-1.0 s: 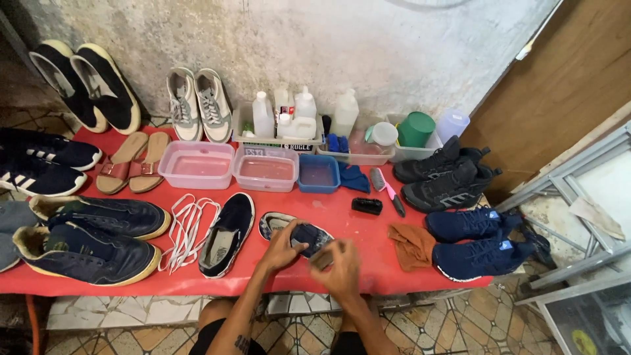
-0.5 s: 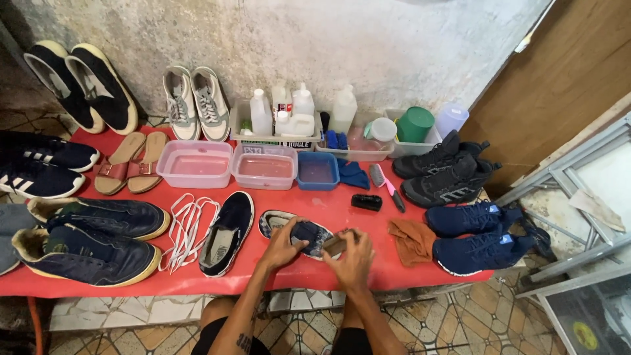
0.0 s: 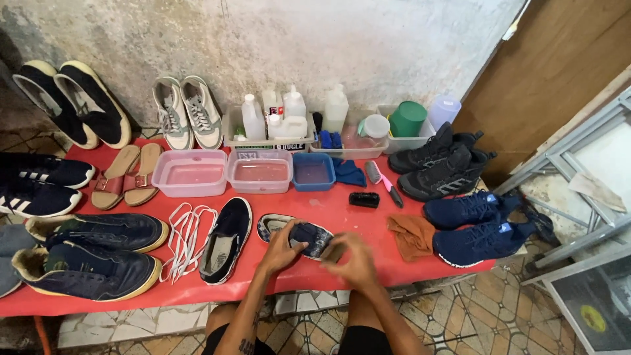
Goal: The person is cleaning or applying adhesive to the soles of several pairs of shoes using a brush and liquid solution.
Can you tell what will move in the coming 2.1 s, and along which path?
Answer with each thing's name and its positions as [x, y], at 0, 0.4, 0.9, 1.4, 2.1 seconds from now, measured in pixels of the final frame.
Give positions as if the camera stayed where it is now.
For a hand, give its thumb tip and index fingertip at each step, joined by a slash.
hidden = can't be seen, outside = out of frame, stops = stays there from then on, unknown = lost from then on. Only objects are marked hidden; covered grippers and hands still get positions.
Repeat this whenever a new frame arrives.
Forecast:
right hand: [322, 266]/[330, 243] [331, 257]/[341, 241] [332, 257]/[343, 237] [320, 267]/[328, 247] [313, 260]/[324, 244]

